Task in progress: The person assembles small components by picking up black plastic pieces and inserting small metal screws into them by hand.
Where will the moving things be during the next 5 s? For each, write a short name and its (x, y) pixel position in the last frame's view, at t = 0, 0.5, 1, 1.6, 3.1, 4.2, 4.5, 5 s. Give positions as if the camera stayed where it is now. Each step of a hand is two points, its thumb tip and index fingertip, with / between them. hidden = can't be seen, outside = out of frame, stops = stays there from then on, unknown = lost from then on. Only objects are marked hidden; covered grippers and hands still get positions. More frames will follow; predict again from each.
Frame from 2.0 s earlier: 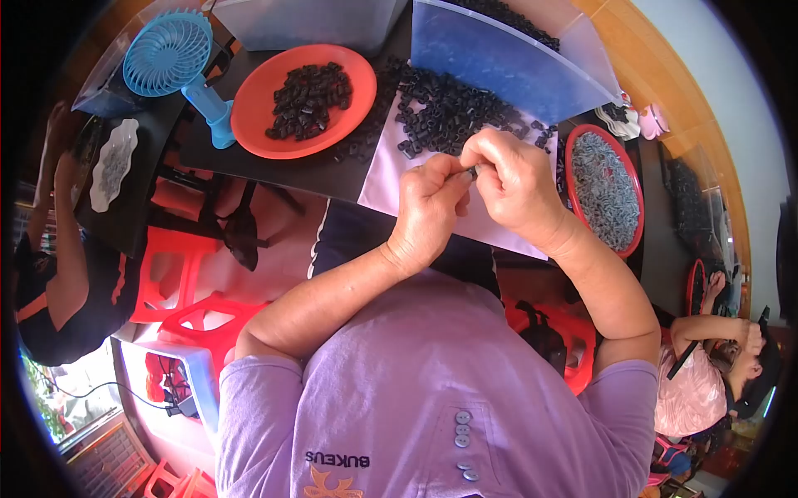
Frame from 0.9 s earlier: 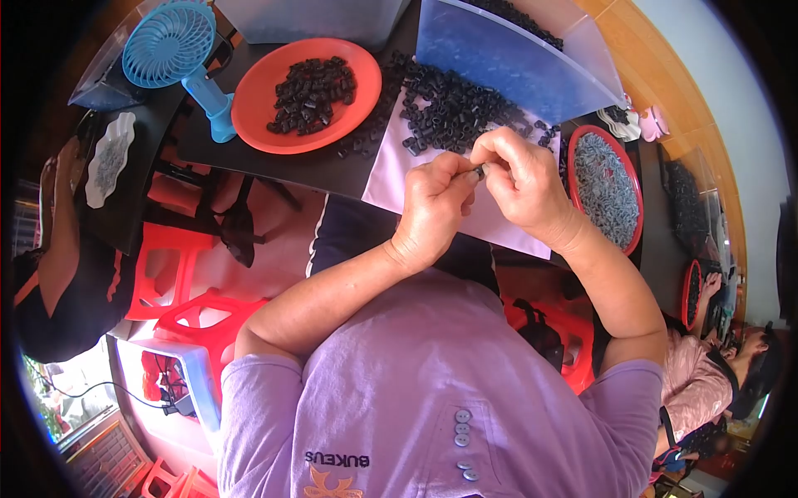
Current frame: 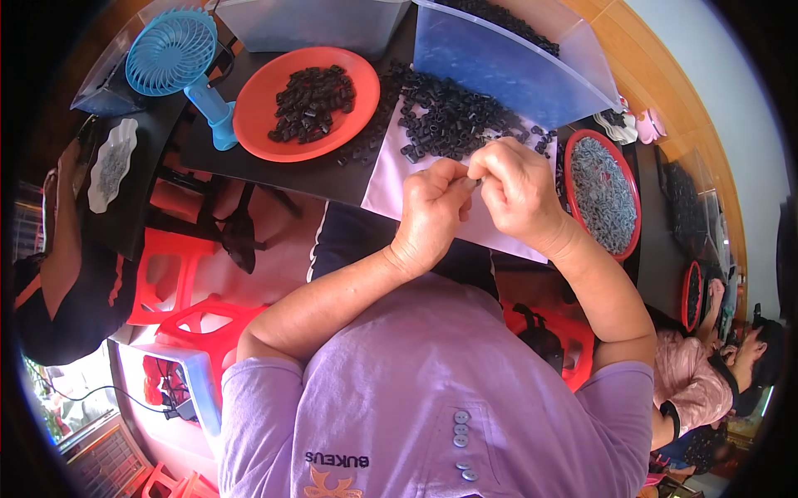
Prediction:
left hand: (471, 180)/(476, 187) (471, 184)/(474, 189) (470, 179)/(471, 193) (459, 189)/(478, 184) (520, 189)/(526, 180) (506, 137)/(505, 133) stops
right hand: (490, 174)/(483, 171) (491, 177)/(483, 170) (485, 181)/(476, 179) (465, 196)/(466, 184) (567, 190)/(572, 182) (555, 191)/(557, 188) stops

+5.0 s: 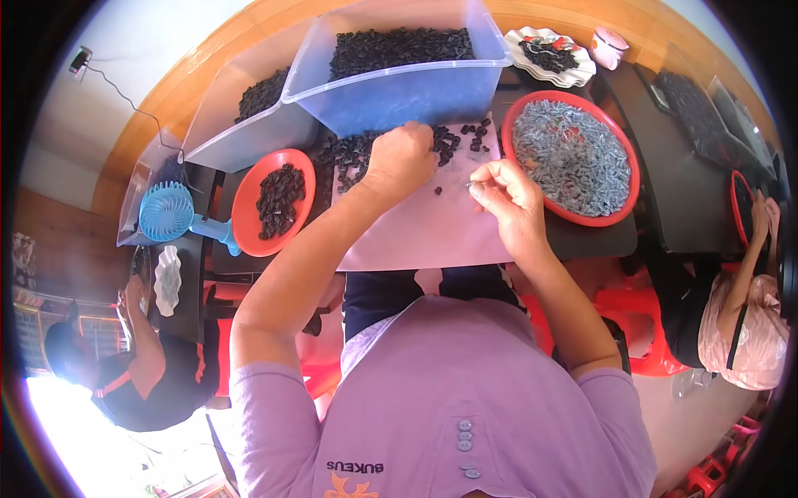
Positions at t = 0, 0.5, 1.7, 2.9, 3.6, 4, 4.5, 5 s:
small metal screw: (469, 184) (471, 184) (432, 197) (411, 193) (410, 194) (414, 197) (420, 194) (421, 192)
left hand: (429, 153)/(425, 149) (425, 151)/(429, 145) (422, 199)/(421, 191) (414, 211)/(409, 203) (412, 211)/(411, 200) (408, 207)/(407, 198) (413, 209)/(409, 196) (407, 197)/(404, 194)
right hand: (473, 187)/(475, 182) (477, 187)/(480, 185) (440, 200)/(442, 197) (417, 194)/(419, 189) (416, 197)/(418, 191) (423, 198)/(424, 190) stops

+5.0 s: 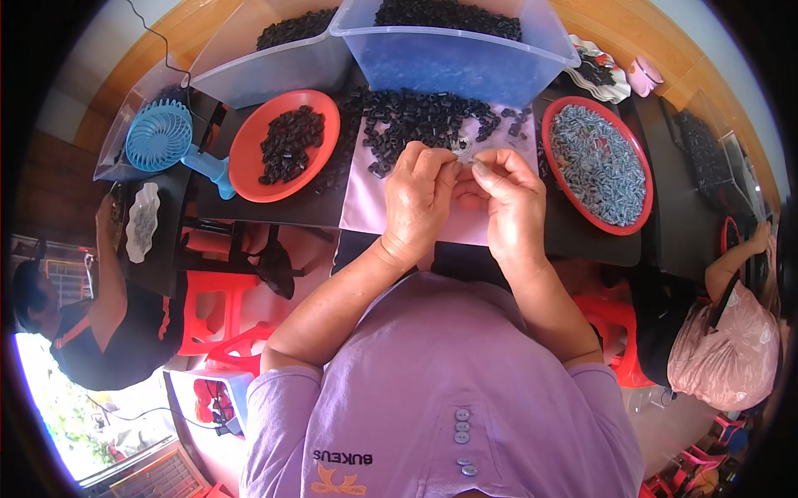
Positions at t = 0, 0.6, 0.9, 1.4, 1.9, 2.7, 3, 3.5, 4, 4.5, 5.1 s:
small metal screw: (471, 162) (475, 161) (475, 162) (467, 163) (457, 176) hidden hidden hidden hidden hidden (463, 187)
small black plastic piece: hidden hidden hidden (448, 166) (452, 180) (450, 186) (448, 190) (449, 190) (451, 191) (456, 192) (457, 196)
left hand: (451, 164)/(451, 159) (457, 174)/(457, 166) (455, 173)/(454, 167) (441, 171)/(438, 162) (441, 180)/(435, 169) (439, 188)/(432, 176) (440, 193)/(431, 178) (438, 198)/(432, 180) (438, 190)/(429, 178) (444, 190)/(433, 178) (445, 195)/(436, 181)
right hand: (478, 165)/(476, 162) (487, 160)/(482, 158) (485, 164)/(480, 162) (473, 167)/(474, 164) (465, 177)/(465, 176) (461, 187)/(463, 180) (458, 191)/(463, 184) (463, 196)/(449, 189) (458, 201)/(459, 178) (465, 181)/(460, 171) (474, 182)/(480, 174)

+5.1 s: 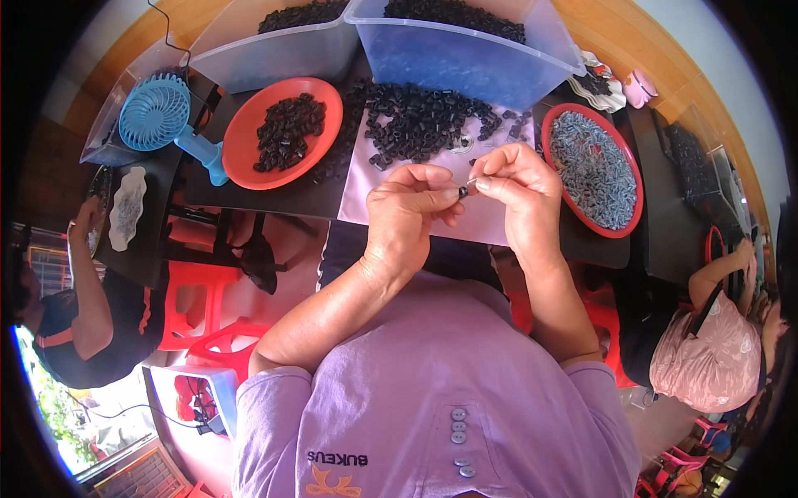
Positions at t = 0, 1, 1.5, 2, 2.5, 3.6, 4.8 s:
small metal screw: (471, 183) hidden hidden hidden hidden (444, 149) hidden
small black plastic piece: (463, 192) (456, 191) (479, 191) hidden hidden hidden hidden
small black plastic piece: hidden hidden hidden hidden (443, 183) (434, 144) (438, 158)
left hand: (451, 190)/(443, 176) (443, 189)/(435, 176) (468, 189)/(473, 190) (450, 187)/(451, 194) (435, 185)/(441, 188) (425, 146)/(434, 147) (431, 156)/(436, 154)
right hand: (482, 178)/(489, 171) (465, 204)/(468, 187) (481, 196)/(488, 182) (485, 139)/(480, 135) (475, 143)/(469, 139) (466, 159)/(454, 149) (445, 166)/(444, 152)

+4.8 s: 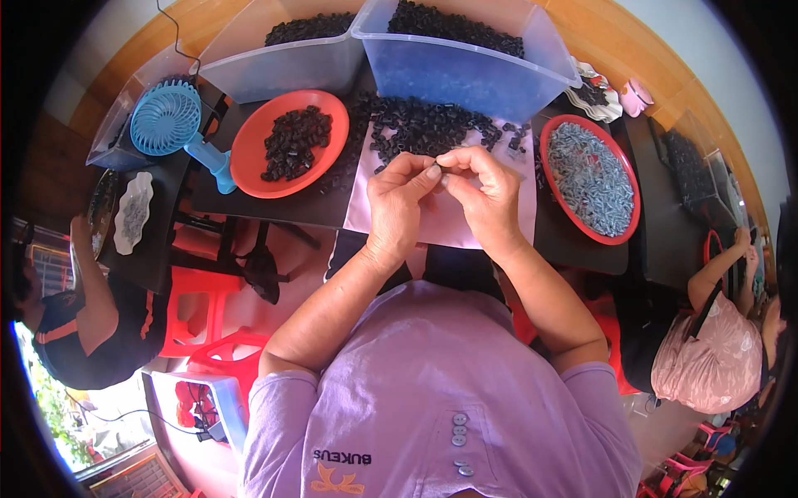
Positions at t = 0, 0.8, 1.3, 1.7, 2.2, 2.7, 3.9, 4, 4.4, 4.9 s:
small black plastic piece: (440, 169) (446, 171) (440, 167) (420, 145) (441, 170) (444, 177) stops
left hand: (434, 168)/(438, 166) (442, 176)/(445, 176) (434, 171)/(440, 171) (415, 149)/(423, 148) (438, 175)/(441, 176) (439, 181)/(443, 181) stops
right hand: (447, 177)/(446, 163) (459, 161)/(449, 152) (477, 178)/(471, 175) (425, 198)/(421, 186) (451, 161)/(446, 151) (451, 169)/(447, 161) (456, 172)/(449, 171) stops

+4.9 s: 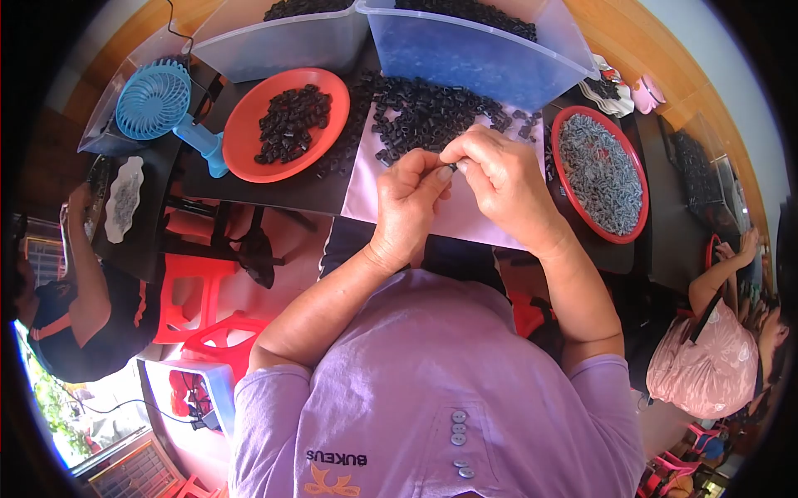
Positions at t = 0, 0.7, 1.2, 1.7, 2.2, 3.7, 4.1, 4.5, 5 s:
left hand: (446, 169)/(451, 170) (446, 177)/(447, 178) (447, 175)/(445, 180) (442, 172)/(446, 176) (446, 175)/(449, 178) (445, 176)/(442, 181) (445, 176)/(444, 179) (435, 176)/(442, 180) (413, 181)/(431, 175)
right hand: (472, 162)/(457, 159) (466, 165)/(450, 162) (461, 171)/(454, 166) (460, 173)/(444, 167) (473, 166)/(452, 156) (455, 170)/(446, 169) (462, 175)/(439, 164) (441, 184)/(429, 163) (415, 193)/(420, 175)

